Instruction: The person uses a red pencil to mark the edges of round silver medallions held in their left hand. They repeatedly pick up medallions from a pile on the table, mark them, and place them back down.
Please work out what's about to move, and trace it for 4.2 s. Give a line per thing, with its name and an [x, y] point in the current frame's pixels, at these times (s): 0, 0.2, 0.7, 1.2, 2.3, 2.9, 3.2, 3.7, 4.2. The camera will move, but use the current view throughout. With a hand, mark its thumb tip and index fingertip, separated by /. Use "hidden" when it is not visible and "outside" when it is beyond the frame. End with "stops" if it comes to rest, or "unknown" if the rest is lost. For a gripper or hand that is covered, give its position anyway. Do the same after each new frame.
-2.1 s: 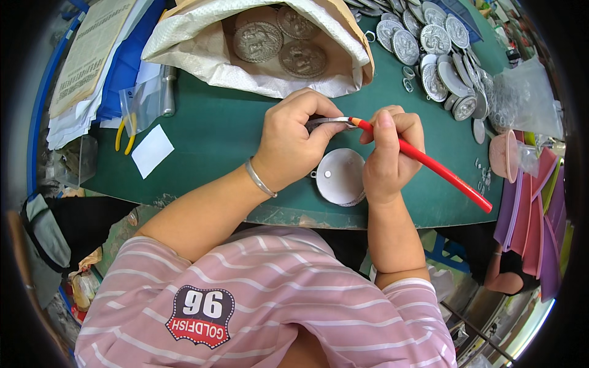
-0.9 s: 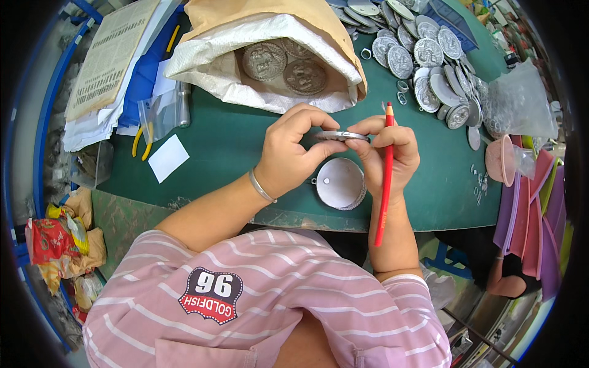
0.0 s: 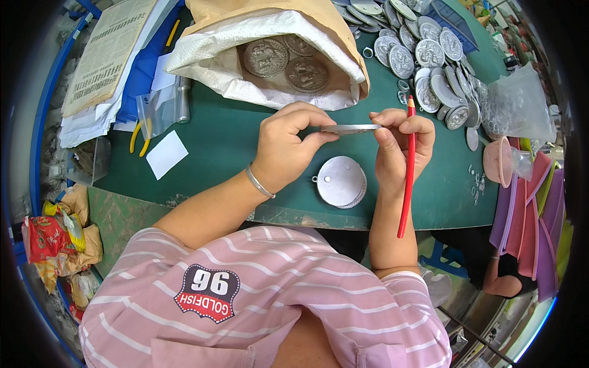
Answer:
red pencil: [410, 167] [405, 165] [393, 168] [394, 172] [360, 175] [359, 172] [362, 173] [384, 172] [394, 177]
embossed silver medallion: [350, 128] [342, 122] [337, 129] [349, 132] [322, 127] [312, 126] [314, 131] [321, 123] [328, 144]
left hand: [330, 135]/[330, 125] [323, 126]/[324, 115] [339, 134]/[334, 117] [320, 110]/[333, 117] [307, 97]/[330, 107] [277, 79]/[337, 80] [279, 82]/[343, 83] [337, 131]/[339, 108] [323, 110]/[347, 114]
right hand: [375, 129]/[403, 125] [367, 129]/[394, 122] [358, 128]/[381, 130] [371, 120]/[390, 125] [327, 159]/[359, 142] [334, 137]/[362, 131] [340, 138]/[366, 135] [374, 121]/[380, 110] [390, 128]/[386, 118]

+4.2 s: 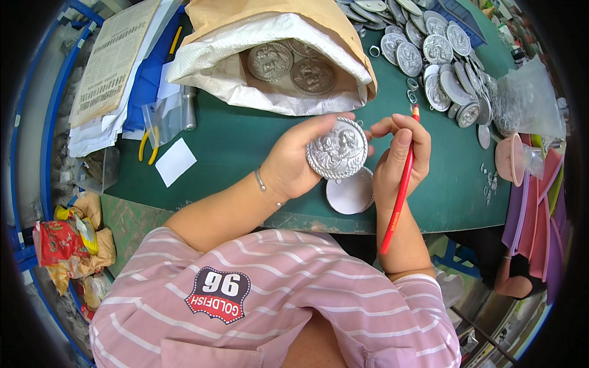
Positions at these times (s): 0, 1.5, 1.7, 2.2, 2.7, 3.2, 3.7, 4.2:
red pencil: [404, 181] [402, 169] [408, 164] [415, 163] [374, 161] [408, 129] [400, 57] [384, 204]
embossed silver medallion: [337, 148] [357, 126] [345, 126] [312, 73] [337, 116] [304, 87] [271, 62] [271, 62]
embossed silver medallion: [410, 59] [410, 59] [410, 59] [410, 59] [410, 59] [410, 59] [378, 87] [344, 118]
left hand: [331, 113]/[356, 117] [330, 110]/[356, 124] [332, 128]/[347, 131] [311, 67]/[319, 62] [333, 117]/[347, 113] [268, 39]/[281, 33] [331, 103]/[345, 100] [348, 124]/[355, 103]
right hand: [399, 130]/[396, 120] [393, 108]/[401, 121] [407, 110]/[413, 121] [415, 110]/[420, 121] [369, 114]/[385, 117] [413, 85]/[426, 99] [417, 54]/[422, 51] [366, 153]/[392, 171]

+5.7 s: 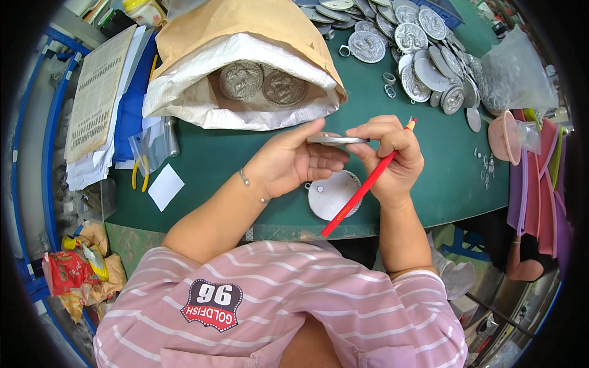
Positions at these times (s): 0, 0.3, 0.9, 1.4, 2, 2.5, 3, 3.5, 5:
red pencil: [371, 180] [366, 177] [407, 192] [414, 180] [365, 181] [359, 175] [418, 179] [420, 180] [413, 159]
embossed silver medallion: [338, 140] [334, 141] [336, 140] [327, 128] [325, 143] [329, 145] [325, 145] [322, 144] [345, 137]
left hand: [319, 120]/[338, 140] [319, 129]/[330, 137] [322, 131]/[330, 138] [318, 127]/[325, 120] [325, 145]/[315, 139] [332, 149]/[316, 144] [329, 148]/[313, 142] [324, 145]/[310, 143] [308, 118]/[320, 120]
right hand: [348, 145]/[382, 152] [347, 141]/[376, 139] [367, 157]/[372, 158] [371, 140]/[381, 137] [340, 148]/[373, 149] [334, 151]/[365, 144] [380, 144]/[373, 154] [377, 146]/[375, 156] [366, 124]/[383, 120]

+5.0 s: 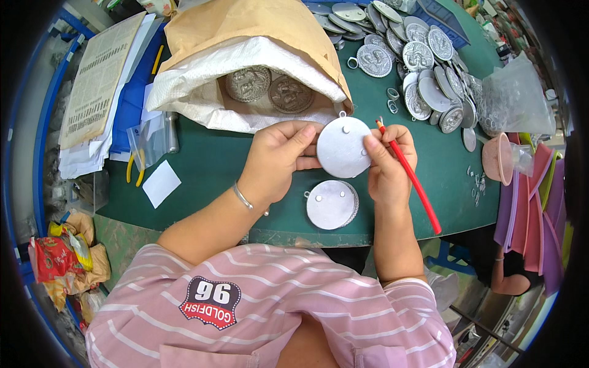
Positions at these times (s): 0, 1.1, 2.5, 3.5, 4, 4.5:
red pencil: [411, 175] [404, 183] [379, 185] [392, 194] [366, 70] [426, 131]
embossed silver medallion: [345, 147] [334, 148] [311, 154] [307, 150] [276, 115] [247, 84]
embossed silver medallion: [375, 61] [375, 61] [375, 61] [375, 61] [371, 58] [386, 81]
left hand: [314, 127]/[325, 129] [328, 148]/[329, 129] [275, 101]/[329, 97] [309, 133]/[313, 99] [267, 68]/[247, 52] [325, 151]/[316, 114]
right hand: [369, 137]/[385, 134] [383, 130]/[378, 118] [355, 140]/[367, 146] [375, 139]/[387, 157] [372, 60]/[387, 56] [408, 82]/[428, 96]

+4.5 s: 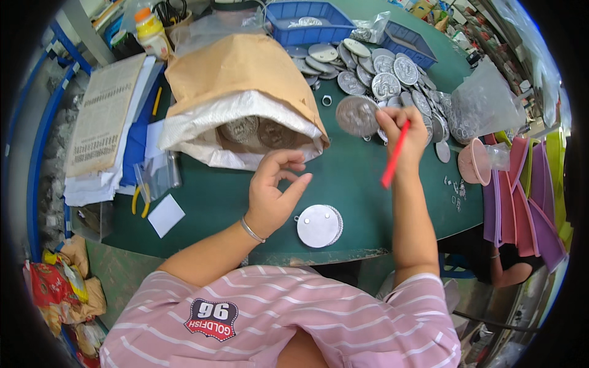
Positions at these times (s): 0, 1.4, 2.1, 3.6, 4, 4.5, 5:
red pencil: [396, 154] [354, 2] [306, 71] [358, 132] [381, 169] [362, 167] [376, 205]
embossed silver medallion: [357, 116] [322, 12] [311, 19] [311, 19] hidden hidden hidden
embossed silver medallion: hidden hidden hidden [314, 109] [332, 143] [342, 162] [319, 178]
brown sack with white lining: [244, 101] [244, 101] [238, 96] [230, 85] [250, 99] [253, 117] [253, 117]
embossed silver medallion: hidden hidden hidden [331, 113] [347, 148] stops
silver medallion with plain back: hidden hidden hidden [338, 89] [351, 125] stops
silver medallion with plain back: hidden hidden hidden hidden [359, 131] [364, 144] [370, 160]
left hand: [309, 182]/[299, 150] [303, 177]/[305, 167] [286, 95]/[294, 118] [239, 59]/[252, 69] [299, 101]/[303, 105] [306, 166]/[303, 152] [316, 190]/[318, 166]
right hand: [376, 113]/[394, 123] [337, 14]/[341, 13] [300, 83]/[300, 67] [344, 119]/[345, 112] [364, 151]/[368, 136] [351, 156]/[363, 146] [350, 163]/[363, 169]

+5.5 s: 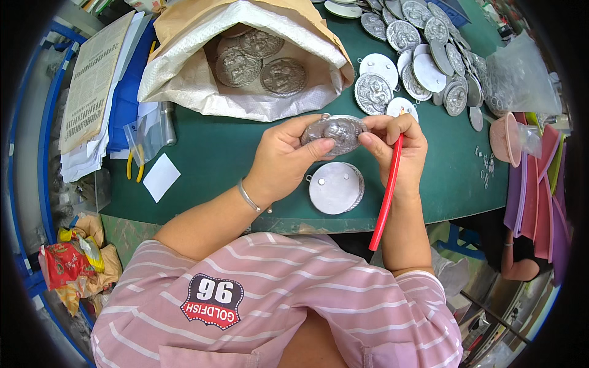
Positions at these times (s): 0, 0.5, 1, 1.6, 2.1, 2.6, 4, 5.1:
red pencil: [388, 189] [421, 168] [420, 158] [420, 166] [415, 164] [407, 173] [406, 183] [405, 176]
embossed silver medallion: [334, 135] [332, 144] [330, 144] [333, 149] [330, 145] [329, 145] [338, 145] [327, 147]
left hand: [330, 141]/[333, 120] [333, 149]/[335, 131] [332, 150]/[336, 135] [331, 155]/[341, 139] [333, 151]/[341, 137] [335, 150]/[341, 136] [330, 153]/[339, 137] [327, 150]/[335, 137]
right hand: [365, 133]/[389, 138] [388, 128]/[389, 122] [382, 124]/[381, 135] [375, 133]/[377, 143] [376, 132]/[379, 138] [360, 132]/[368, 141] [357, 140]/[364, 150] [340, 138]/[350, 149]

